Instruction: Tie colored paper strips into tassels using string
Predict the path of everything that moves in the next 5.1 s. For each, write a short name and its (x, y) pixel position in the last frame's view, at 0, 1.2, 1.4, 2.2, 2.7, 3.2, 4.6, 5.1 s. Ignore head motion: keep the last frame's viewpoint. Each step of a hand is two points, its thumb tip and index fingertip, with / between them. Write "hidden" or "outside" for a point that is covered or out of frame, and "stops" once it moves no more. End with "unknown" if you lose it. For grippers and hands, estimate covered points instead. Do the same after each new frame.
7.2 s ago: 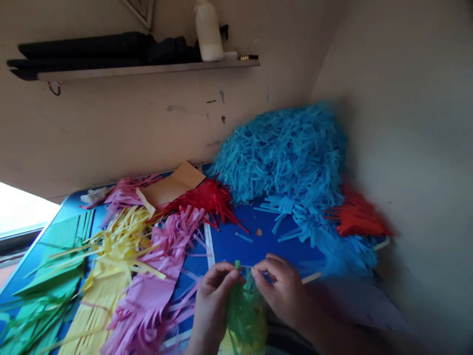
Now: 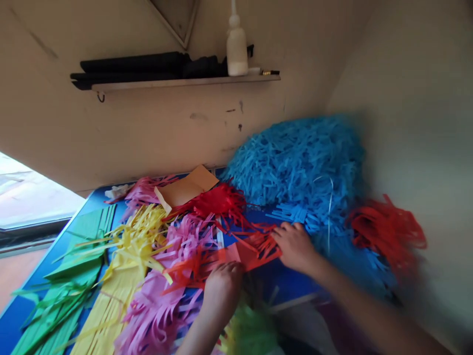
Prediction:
orange fringed paper tassel: (233, 257) (242, 254) (242, 254) (242, 257) (246, 253) (243, 252) stops
left hand: (236, 272)/(243, 272) (241, 268)/(244, 273) (233, 260)/(234, 262) (230, 256)/(228, 264) (235, 257)/(236, 255) (234, 264)/(238, 261) (232, 249)/(228, 256) (237, 257)/(239, 255)
right hand: (281, 249)/(273, 237) (257, 266)/(252, 258) (253, 249)/(255, 253) (252, 247)/(257, 250) (259, 240)/(263, 236) (261, 256)/(252, 253) (254, 243)/(259, 246) (250, 250)/(253, 251)

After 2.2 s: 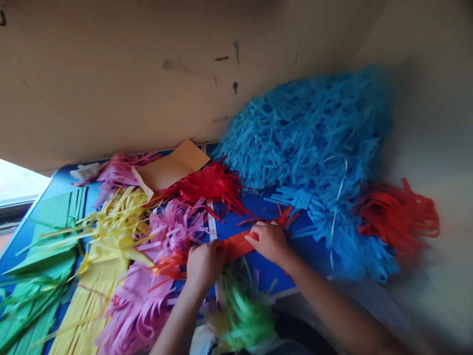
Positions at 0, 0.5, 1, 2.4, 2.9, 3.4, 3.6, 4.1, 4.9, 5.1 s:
left hand: (223, 247)/(220, 254) (228, 248)/(230, 245) (227, 256)/(232, 251) (225, 238)/(220, 246) (230, 248)/(233, 246) (222, 246)/(230, 244) (219, 250)/(227, 246) (223, 245)/(220, 248) (227, 245)/(235, 245) (232, 243)/(233, 243)
right hand: (247, 235)/(253, 239) (256, 228)/(259, 224) (257, 246)/(247, 242) (249, 231)/(255, 234) (245, 240)/(248, 240) (240, 242)/(241, 238) (251, 235)/(254, 236) (256, 232)/(260, 232) (245, 237)/(247, 239) (243, 236)/(246, 236)

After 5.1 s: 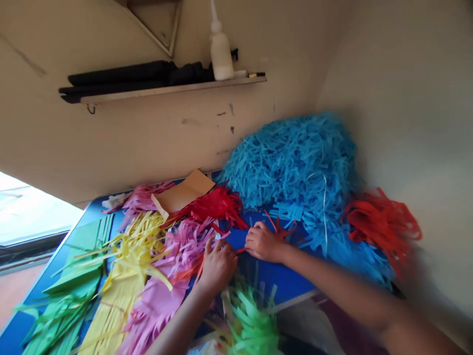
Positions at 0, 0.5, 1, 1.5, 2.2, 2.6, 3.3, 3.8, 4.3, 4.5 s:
orange fringed paper tassel: (240, 251) (246, 249) (247, 251) (248, 251) (243, 252) (266, 277) (255, 284) (252, 284) (231, 295) (235, 298)
left hand: (237, 254)/(238, 255) (233, 258)/(240, 256) (233, 256)/(232, 259) (234, 255)/(240, 251) (238, 251)/(245, 252) (243, 260)/(251, 260) (245, 267)/(251, 265) (252, 265)/(253, 268) (222, 254)/(221, 259) (236, 254)/(236, 260)
right hand: (246, 248)/(249, 249) (255, 246)/(254, 248) (260, 245)/(263, 245) (260, 243)/(263, 243) (244, 249)/(245, 250) (252, 261)/(254, 265) (257, 253)/(257, 250) (259, 259)/(262, 260) (266, 221)/(261, 219) (259, 227)/(255, 229)

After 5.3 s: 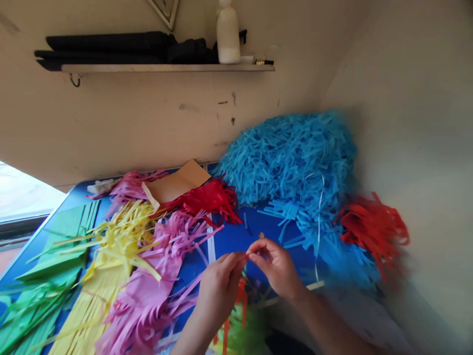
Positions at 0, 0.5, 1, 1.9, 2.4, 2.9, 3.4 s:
white string: (319, 212) (319, 212) (319, 212) (317, 221) (317, 228) (322, 245) (252, 259)
orange fringed paper tassel: (239, 294) (239, 292) (240, 288) hidden hidden (255, 272) (258, 284)
right hand: (249, 254)/(249, 253) (250, 258)/(249, 253) (253, 261)/(250, 262) (323, 174)/(318, 171) (315, 174)/(310, 173) (317, 195)/(311, 199) (262, 261)/(260, 270)

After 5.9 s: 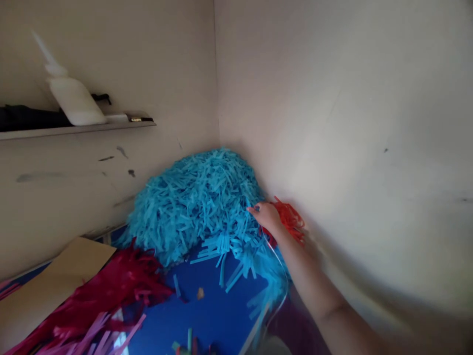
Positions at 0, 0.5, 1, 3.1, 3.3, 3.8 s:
white string: (275, 251) (235, 316) stops
blue paper tassel: (242, 225) (248, 213) (219, 257) outside outside outside
right hand: (249, 209)/(252, 211) (256, 198)/(256, 201) (223, 263)/(227, 266) outside/(178, 347) (188, 343)/outside outside

